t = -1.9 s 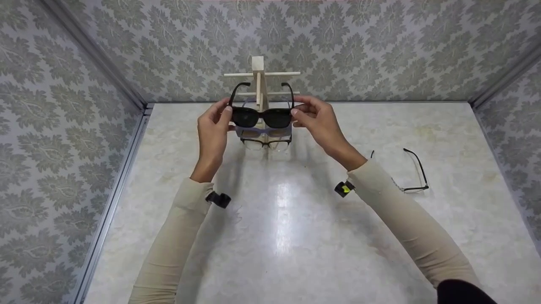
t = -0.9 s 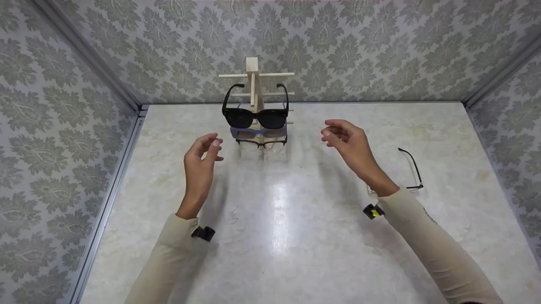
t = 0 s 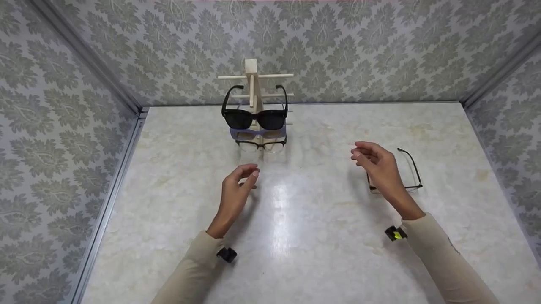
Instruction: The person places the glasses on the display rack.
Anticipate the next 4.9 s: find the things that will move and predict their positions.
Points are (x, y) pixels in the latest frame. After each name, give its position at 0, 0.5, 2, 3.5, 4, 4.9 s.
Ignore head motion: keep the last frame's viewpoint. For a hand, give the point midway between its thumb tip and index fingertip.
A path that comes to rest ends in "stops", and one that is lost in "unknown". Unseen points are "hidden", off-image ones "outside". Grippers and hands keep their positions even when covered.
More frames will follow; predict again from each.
thin black half-rim eyeglasses: (403, 186) (403, 186) (403, 186) (403, 186) (393, 185) (383, 182)
left hand: (254, 167) (270, 171) (319, 180) (358, 177) (366, 180) (356, 176)
right hand: (349, 147) (372, 155) (414, 171) (411, 175) (410, 177) (402, 175)

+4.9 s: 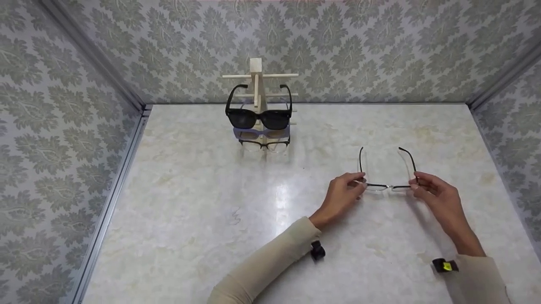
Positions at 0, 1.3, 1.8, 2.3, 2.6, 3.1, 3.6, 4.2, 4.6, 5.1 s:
thin black half-rim eyeglasses: (389, 186) (347, 176) (338, 174) (336, 168) (338, 164) (341, 154) (341, 143) (336, 128) (330, 120) (310, 111)
left hand: (360, 177) (320, 164) (308, 161) (305, 155) (305, 151) (307, 142) (306, 130) (301, 116) (292, 108) (270, 98)
right hand: (406, 177) (365, 168) (357, 166) (358, 159) (360, 154) (366, 143) (367, 131) (365, 116) (359, 107) (343, 96)

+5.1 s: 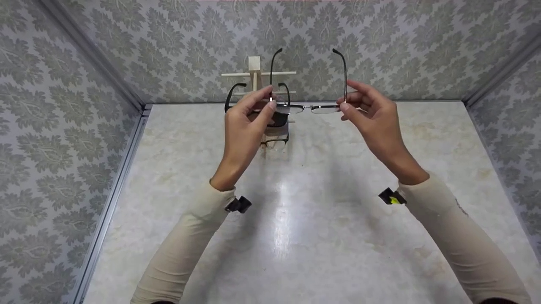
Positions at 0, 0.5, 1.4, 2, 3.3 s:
thin black half-rim eyeglasses: (308, 107) (290, 104) (261, 99) stops
left hand: (269, 95) (250, 91) (223, 86) stops
right hand: (340, 93) (319, 89) (290, 86) (281, 84) (285, 86)

